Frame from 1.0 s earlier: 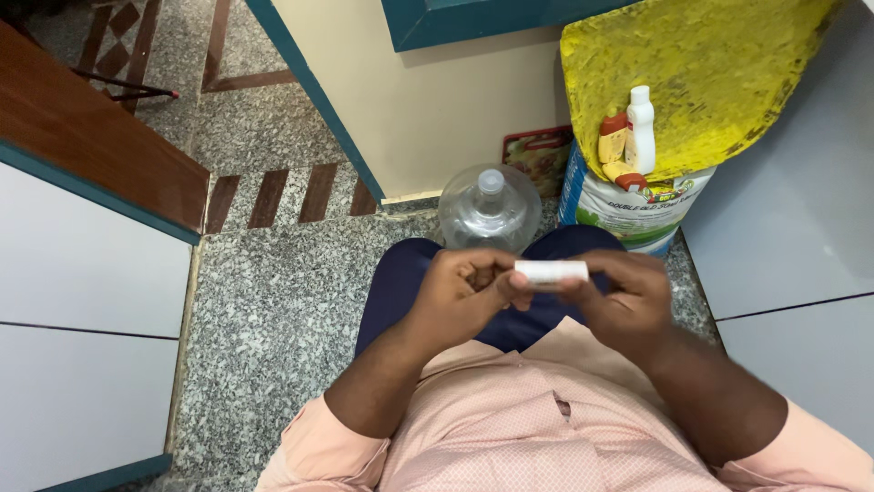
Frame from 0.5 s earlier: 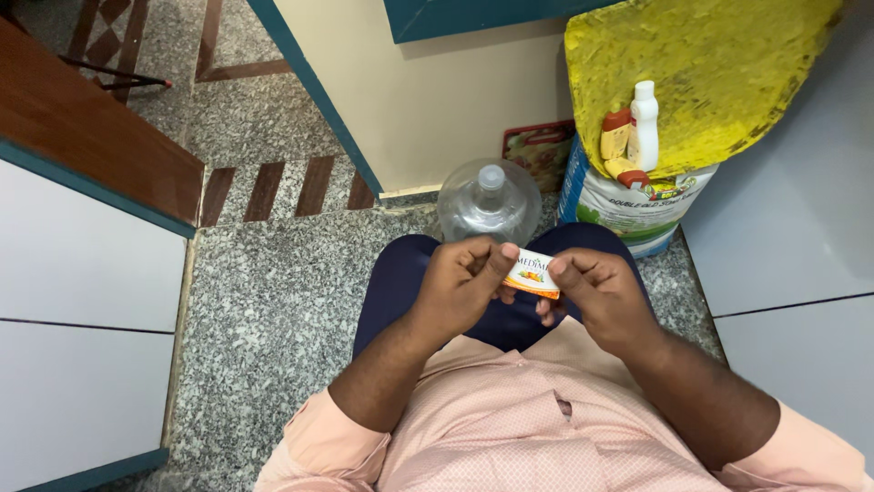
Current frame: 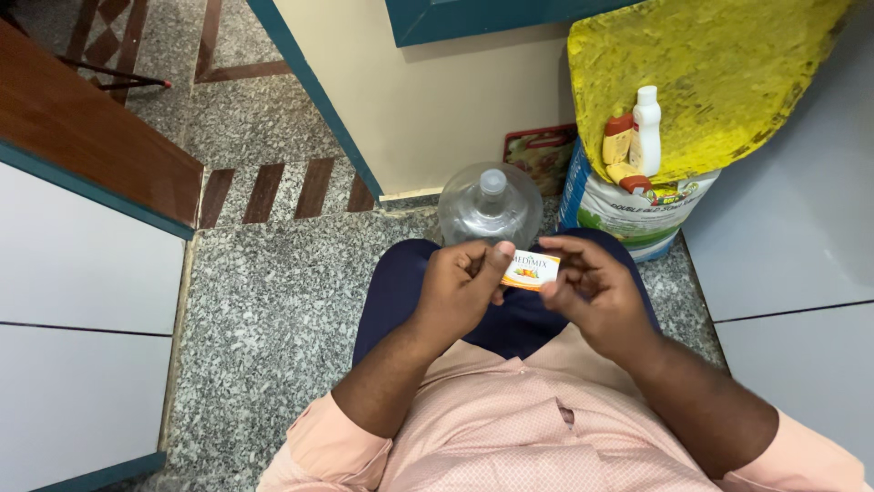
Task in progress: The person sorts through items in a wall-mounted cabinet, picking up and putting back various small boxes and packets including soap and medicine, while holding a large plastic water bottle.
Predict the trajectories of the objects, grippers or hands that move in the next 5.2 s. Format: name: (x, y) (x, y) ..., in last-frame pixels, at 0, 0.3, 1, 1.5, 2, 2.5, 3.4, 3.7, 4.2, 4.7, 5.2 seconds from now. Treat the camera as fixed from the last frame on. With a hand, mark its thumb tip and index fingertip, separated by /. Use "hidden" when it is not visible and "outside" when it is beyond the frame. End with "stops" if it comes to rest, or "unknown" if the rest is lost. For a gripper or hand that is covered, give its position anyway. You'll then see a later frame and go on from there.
small white and orange Medimix soap box: (530, 271) (533, 264) (535, 218) (555, 24) outside outside stops
left hand: (507, 249)/(516, 274) (522, 263)/(527, 250) (520, 210)/(538, 208) (508, 211)/(528, 244) (526, 226)/(536, 271) (528, 233)/(538, 281) (530, 232)/(538, 279) (526, 233)/(533, 281) (531, 235)/(535, 276) (510, 261)/(511, 258) (485, 278)/(465, 279)
right hand: (545, 288)/(538, 256) (538, 288)/(544, 251) (550, 237)/(551, 206) (560, 37)/(574, 16) outside outside outside outside (509, 152)/(508, 134) (491, 250)/(489, 238) (527, 277)/(526, 259)

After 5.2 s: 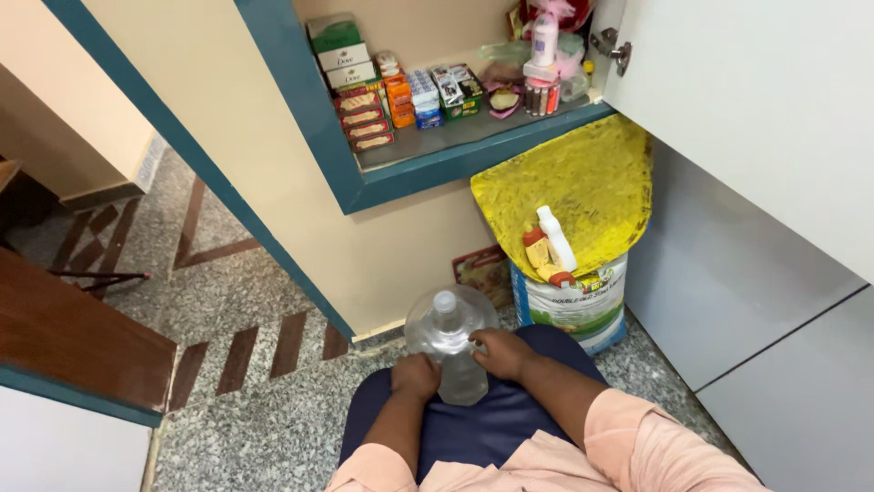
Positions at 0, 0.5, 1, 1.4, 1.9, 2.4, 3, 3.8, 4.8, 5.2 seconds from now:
white bottle wrapped in pink net with a bow: (545, 40) (545, 40) (545, 40) (545, 40) (545, 40) (545, 40) (545, 40) (553, 42) (513, 92) (442, 272)
left hand: (441, 364)/(425, 369) (416, 364)/(404, 364) (414, 361)/(399, 357) (413, 361)/(394, 356) (414, 365)/(399, 357) (432, 359)/(422, 359) (434, 353)/(426, 356) (435, 353)/(426, 363) (436, 322)/(431, 327) (456, 273)/(453, 262)
right hand: (474, 354)/(471, 339) (480, 354)/(477, 342) (475, 352)/(474, 344) (476, 350)/(475, 342) (474, 348)/(475, 342) (494, 289)/(491, 275) (540, 85)/(548, 70) (534, 60)/(563, 30) (494, 115)/(506, 100) (445, 296)/(454, 245)

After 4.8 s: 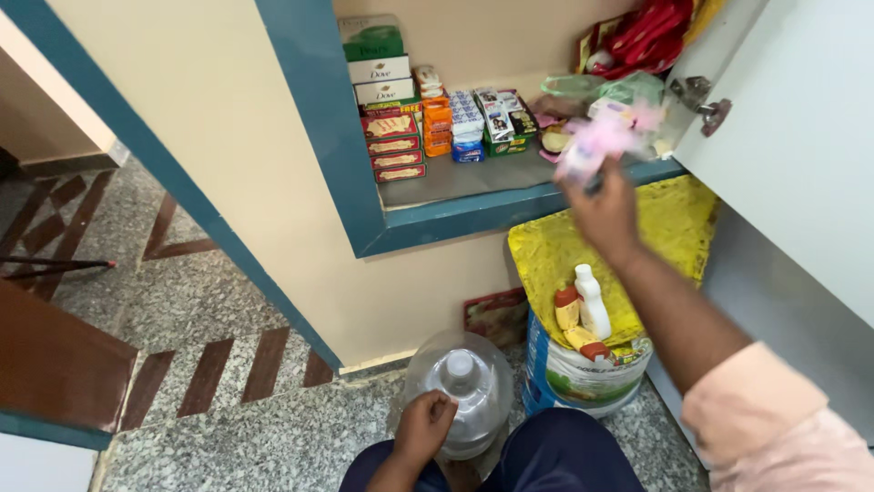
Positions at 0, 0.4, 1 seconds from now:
white bottle wrapped in pink net with a bow: (587, 150) (478, 360) (457, 365)
left hand: (455, 405)/(447, 408) (502, 384)/(495, 361) (481, 374)/(474, 359)
right hand: (561, 178)/(577, 159) (483, 407)/(497, 337) (564, 262)/(576, 239)

